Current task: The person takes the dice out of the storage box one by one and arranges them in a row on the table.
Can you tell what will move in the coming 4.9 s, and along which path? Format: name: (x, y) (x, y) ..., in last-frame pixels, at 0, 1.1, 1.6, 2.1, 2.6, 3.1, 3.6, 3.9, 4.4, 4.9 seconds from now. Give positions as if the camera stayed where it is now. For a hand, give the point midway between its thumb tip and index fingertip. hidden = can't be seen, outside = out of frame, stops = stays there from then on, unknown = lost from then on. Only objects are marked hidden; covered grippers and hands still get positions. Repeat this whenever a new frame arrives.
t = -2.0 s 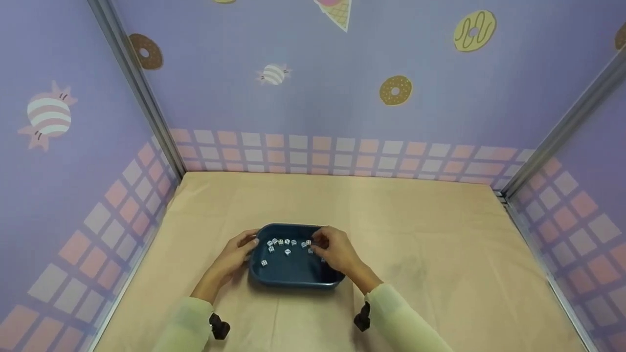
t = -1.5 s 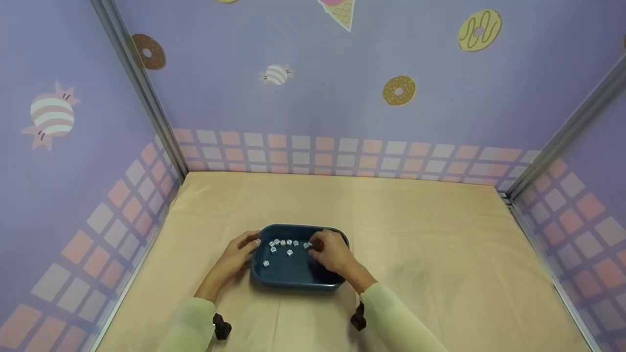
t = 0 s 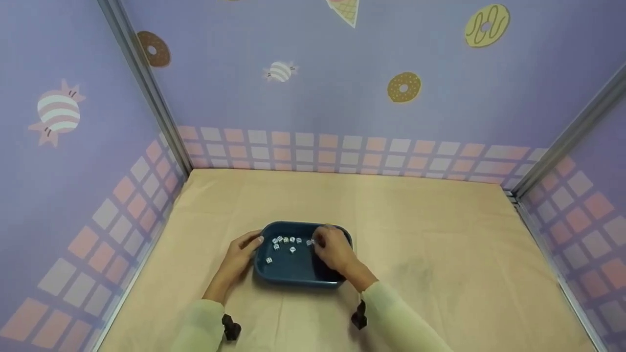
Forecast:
right hand: (311, 239) (357, 260) (358, 262) (358, 262) (351, 241) (314, 241) (314, 244) (318, 247) (321, 252) (327, 252)

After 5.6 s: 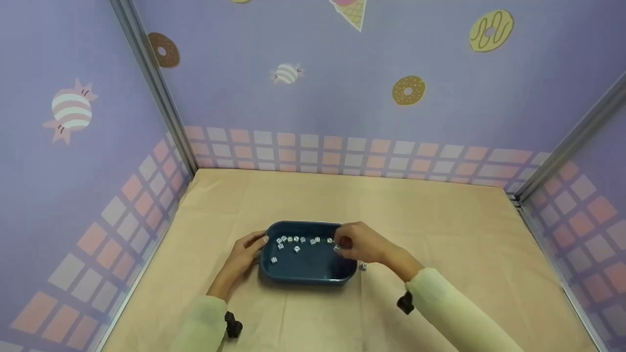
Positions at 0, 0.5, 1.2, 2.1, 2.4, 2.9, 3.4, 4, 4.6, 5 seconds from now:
small white die: (336, 248) (375, 260) (370, 267) stops
right hand: (334, 244) (371, 256) (367, 264) (350, 236) (333, 235) (329, 238) (331, 241) (333, 242) stops

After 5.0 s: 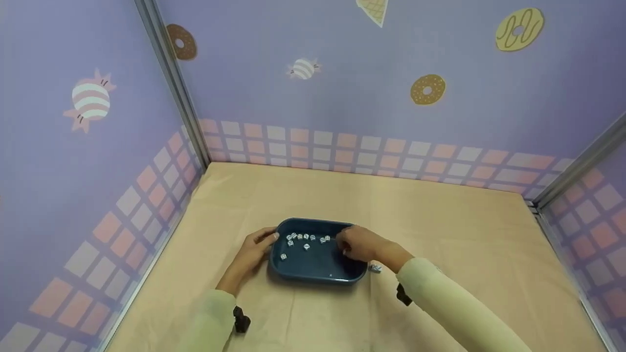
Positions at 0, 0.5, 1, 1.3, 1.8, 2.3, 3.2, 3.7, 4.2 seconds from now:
small white die: hidden (353, 245) (386, 248) (388, 263) (385, 269) stops
right hand: (340, 246) (348, 241) (381, 245) (386, 259) (382, 266) (380, 265) (335, 229) (329, 235) (330, 236)

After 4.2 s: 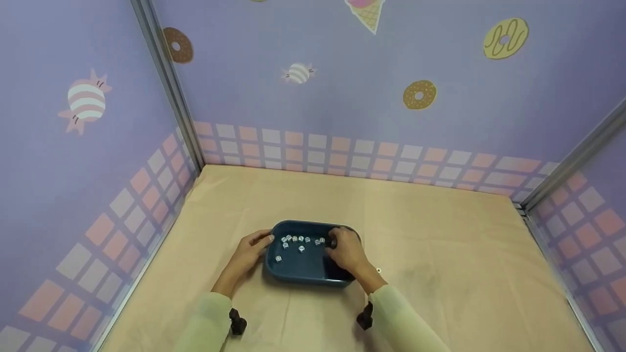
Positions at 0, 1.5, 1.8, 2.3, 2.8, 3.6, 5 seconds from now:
small white die: hidden (358, 245) (385, 260) (384, 270) stops
right hand: (325, 238) (354, 243) (381, 258) (380, 268) (378, 269) (382, 256) (385, 250)

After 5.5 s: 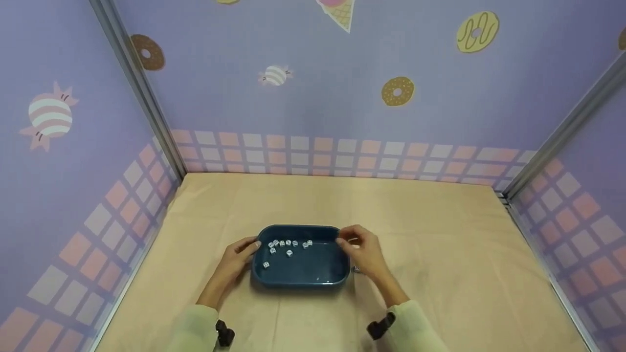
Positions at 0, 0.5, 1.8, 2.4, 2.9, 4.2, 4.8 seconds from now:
small white die: (310, 242) hidden (309, 250) (310, 248) hidden (378, 271) (377, 270)
right hand: (335, 232) (306, 233) (306, 246) (305, 246) (298, 244) (375, 268) (372, 268)

